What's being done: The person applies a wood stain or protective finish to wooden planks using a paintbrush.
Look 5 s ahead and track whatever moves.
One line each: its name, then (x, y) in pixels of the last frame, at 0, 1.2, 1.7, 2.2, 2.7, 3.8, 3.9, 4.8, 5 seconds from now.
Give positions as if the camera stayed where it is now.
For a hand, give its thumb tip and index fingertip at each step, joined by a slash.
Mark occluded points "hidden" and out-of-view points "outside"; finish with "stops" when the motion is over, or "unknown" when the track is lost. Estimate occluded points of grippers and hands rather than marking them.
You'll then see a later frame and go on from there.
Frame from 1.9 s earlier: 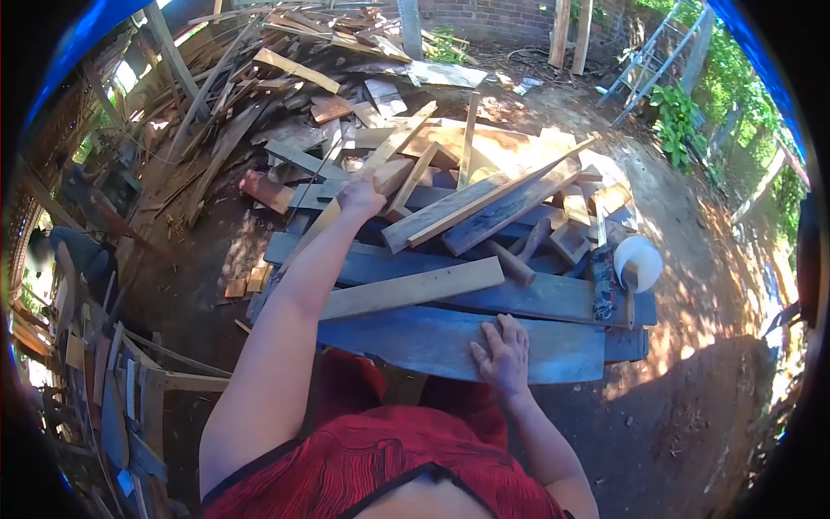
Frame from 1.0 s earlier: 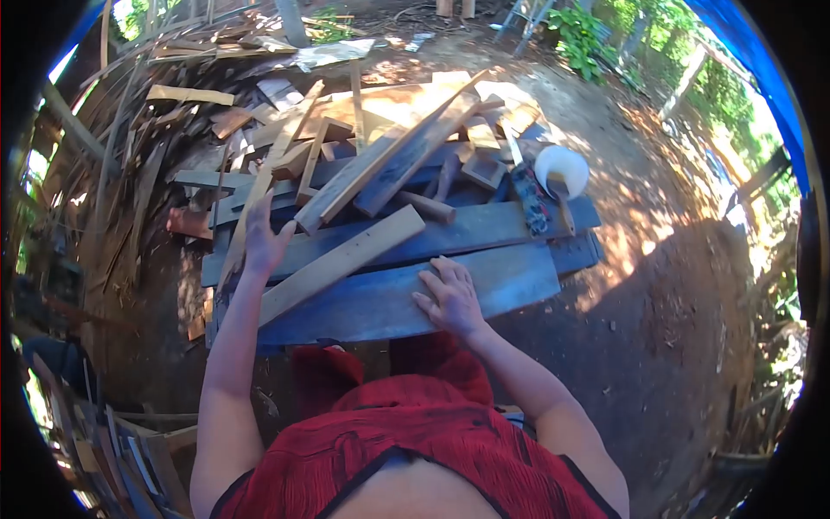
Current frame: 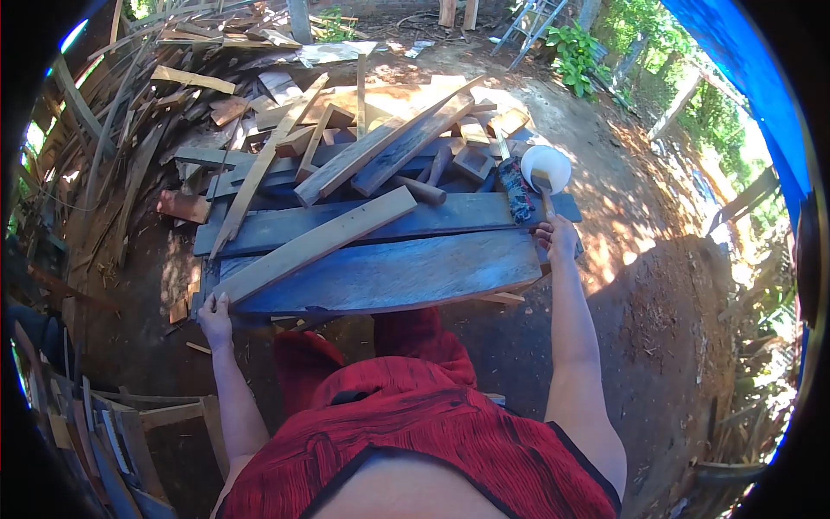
pale rectangular wooden plank: (311, 247) (305, 250) (304, 251) (282, 264) (277, 272) (285, 268) stops
wooden-handled paintbrush: (545, 197) (478, 149) (405, 184) (293, 233) (195, 301) (245, 261) (207, 285) (414, 181) (340, 211)
left hand: (222, 295)/(220, 289) (225, 304)/(221, 295) (234, 312)/(212, 290) (222, 325)/(198, 300) (215, 330)/(196, 305) (223, 333)/(206, 310) stops
right hand: (550, 211)/(555, 213) (508, 142)/(506, 142) (394, 170)/(401, 172) (262, 231)/(274, 224) (173, 276)/(179, 277) (216, 256)/(225, 246) (188, 275)/(195, 269) (402, 158)/(411, 152) (315, 205)/(324, 196)

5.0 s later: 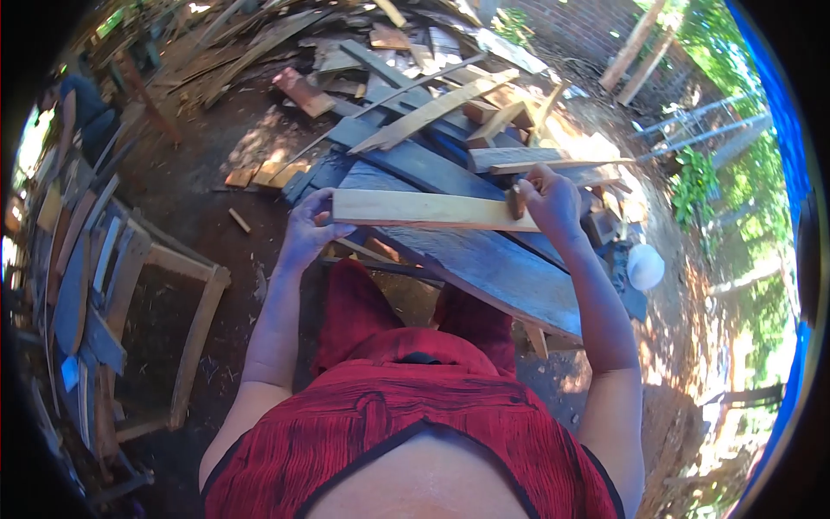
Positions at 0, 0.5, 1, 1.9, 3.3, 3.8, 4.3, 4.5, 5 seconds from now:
pale rectangular wooden plank: (441, 210) (423, 214) (443, 212) (437, 216) (474, 217) (445, 211) (445, 209) (436, 206) (483, 204)
wooden-handled paintbrush: (519, 199) (341, 193) (563, 217) (356, 192) (347, 202) (557, 220) (542, 213) (463, 206) (362, 201)
left hand: (351, 228)/(343, 196) (349, 229)/(338, 195) (350, 231)/(344, 198) (351, 233)/(341, 197) (351, 238)/(342, 205) (353, 227)/(343, 201) (348, 210)/(341, 195) (351, 213)/(347, 194) (358, 230)/(354, 208)
right hand: (524, 183)/(530, 181) (370, 158)/(372, 163) (586, 198)/(585, 202) (386, 152)/(387, 157) (375, 169)/(376, 172) (590, 212)/(587, 217) (553, 210)/(553, 210) (478, 202)/(480, 204) (399, 185)/(396, 188)

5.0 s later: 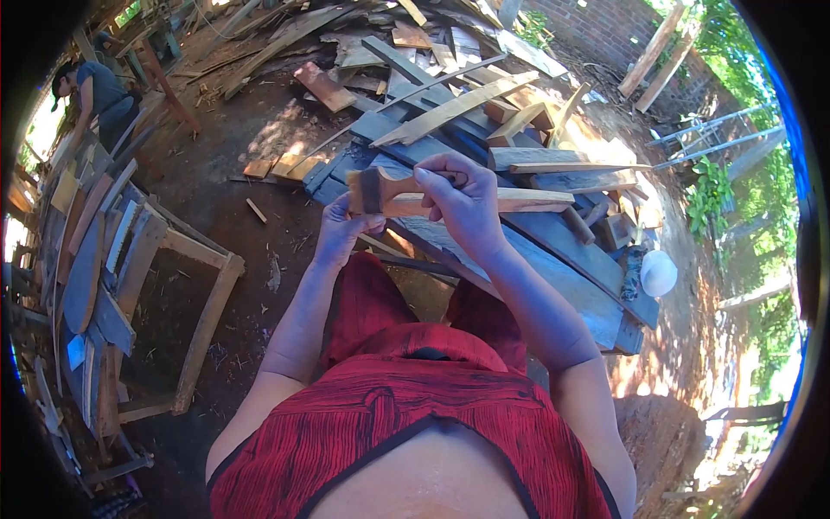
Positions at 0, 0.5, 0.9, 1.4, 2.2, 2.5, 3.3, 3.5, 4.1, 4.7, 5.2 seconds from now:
pale rectangular wooden plank: (503, 200) (473, 204) (468, 205) (420, 208) (462, 206) (450, 205) (461, 206) (464, 205) (421, 211) (460, 207) (468, 209)
wooden-handled paintbrush: (386, 188) (587, 204) (572, 193) (378, 197) (579, 192) (500, 188) (564, 194) (594, 197) (450, 198) (525, 197) (569, 201)
left hand: (378, 220)/(375, 198) (379, 225)/(376, 201) (372, 235)/(368, 212) (370, 228)/(364, 205) (368, 236)/(365, 215) (369, 231)/(364, 209) (369, 233)/(365, 212) (370, 234)/(366, 212) (371, 234)/(367, 211) (370, 234)/(365, 212) (374, 236)/(369, 220)
right hand: (423, 174)/(420, 177) (610, 197)/(605, 197) (581, 185)/(582, 185) (414, 171)/(410, 173) (593, 181)/(594, 181) (508, 176)/(512, 175) (596, 182)/(592, 185) (612, 186)/(611, 188) (463, 190)/(470, 191) (569, 183)/(564, 186) (583, 205)/(586, 200)

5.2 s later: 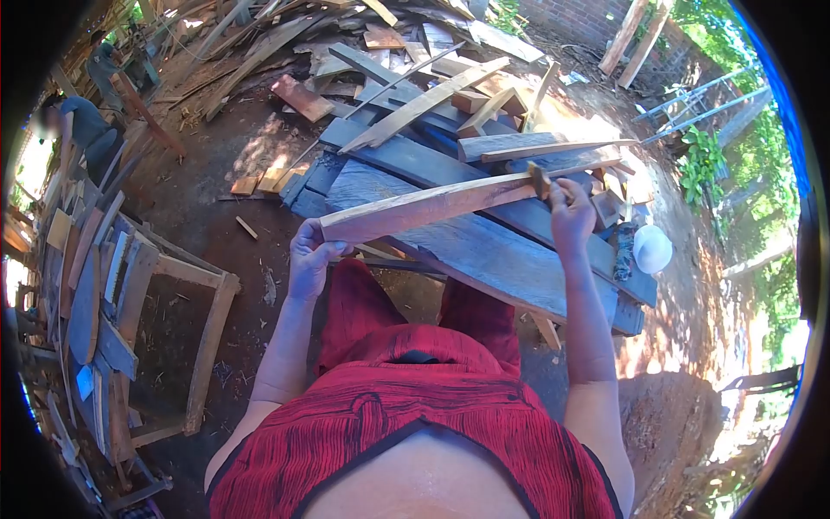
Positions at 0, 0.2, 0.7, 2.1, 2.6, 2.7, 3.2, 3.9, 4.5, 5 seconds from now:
pale rectangular wooden plank: (432, 205) (429, 207) (427, 209) (432, 205) (432, 204) (433, 204) (436, 207) (431, 209) (449, 209) (432, 212)
wooden-handled paintbrush: (542, 184) (488, 199) (344, 249) (354, 246) (567, 198) (566, 197) (402, 234) (569, 202) (338, 236) (527, 201)
left hand: (340, 242)/(334, 227) (333, 242)/(327, 221) (327, 252)/(320, 212) (278, 218)/(322, 209) (331, 230)/(330, 211) (331, 232)/(331, 214) (328, 240)/(331, 217) stops
right hand: (557, 187)/(560, 180) (494, 215)/(499, 204) (376, 256)/(370, 243) (378, 256)/(377, 244) (585, 203)/(584, 199) (585, 203)/(585, 200) (422, 263)/(423, 252) (592, 209)/(591, 206) (380, 237)/(376, 228) (567, 204)/(563, 201)

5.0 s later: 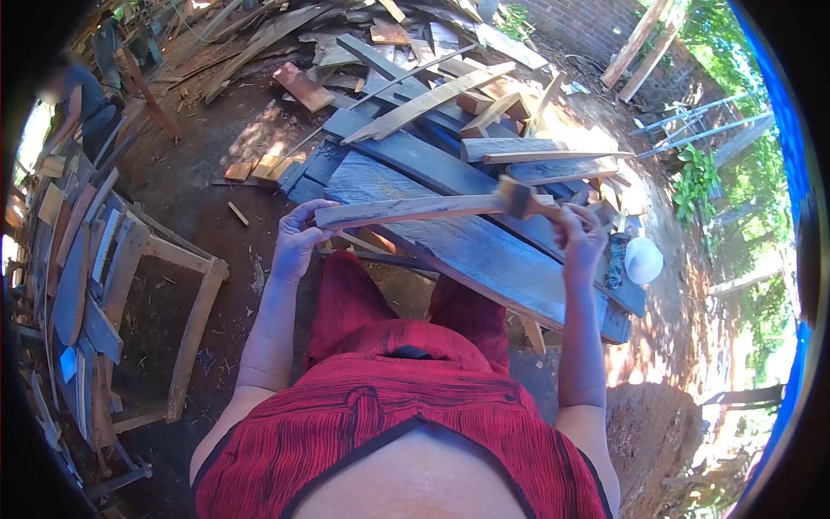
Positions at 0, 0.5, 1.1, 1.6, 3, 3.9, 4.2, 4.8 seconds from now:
pale rectangular wooden plank: (434, 208) (431, 209) (437, 209) (434, 209) (416, 214) (426, 218) (431, 220) (422, 222)
wooden-handled paintbrush: (529, 204) (508, 201) (411, 210) (568, 210) (482, 193) (555, 205) (577, 193) (336, 181)
left hand: (325, 234)/(331, 204) (326, 236)/(331, 206) (326, 234)/(330, 205) (330, 220)/(332, 202) (326, 231)/(313, 184) (325, 232)/(316, 181) (324, 234)/(319, 187) (322, 235)/(313, 188)
right hand: (568, 210)/(564, 206) (522, 209)/(524, 206) (463, 209)/(459, 201) (588, 219)/(588, 215) (485, 171)/(491, 172) (588, 183)/(586, 188) (593, 175)/(593, 176) (367, 146)/(369, 152)

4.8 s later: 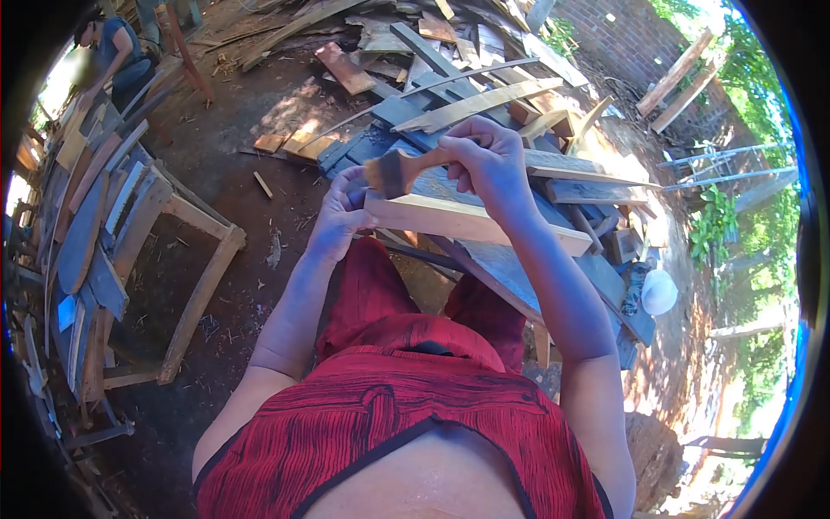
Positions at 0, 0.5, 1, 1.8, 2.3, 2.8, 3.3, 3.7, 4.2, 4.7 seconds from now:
pale rectangular wooden plank: (473, 223) (482, 224) (483, 225) (479, 219) (485, 217) (483, 220) (483, 222) (484, 220) (483, 219) (488, 215)
wooden-handled paintbrush: (407, 169) (559, 218) (587, 221) (487, 186) (617, 226) (454, 182) (504, 198) (619, 230) (439, 182) (556, 228)
right hand: (446, 140)/(444, 145) (601, 197)/(597, 201) (600, 197)/(602, 198) (528, 155)/(526, 161) (636, 210)/(635, 213) (489, 145)/(490, 150) (544, 165)/(545, 171) (637, 211)/(636, 213) (467, 155)/(469, 158) (594, 218)/(592, 222)

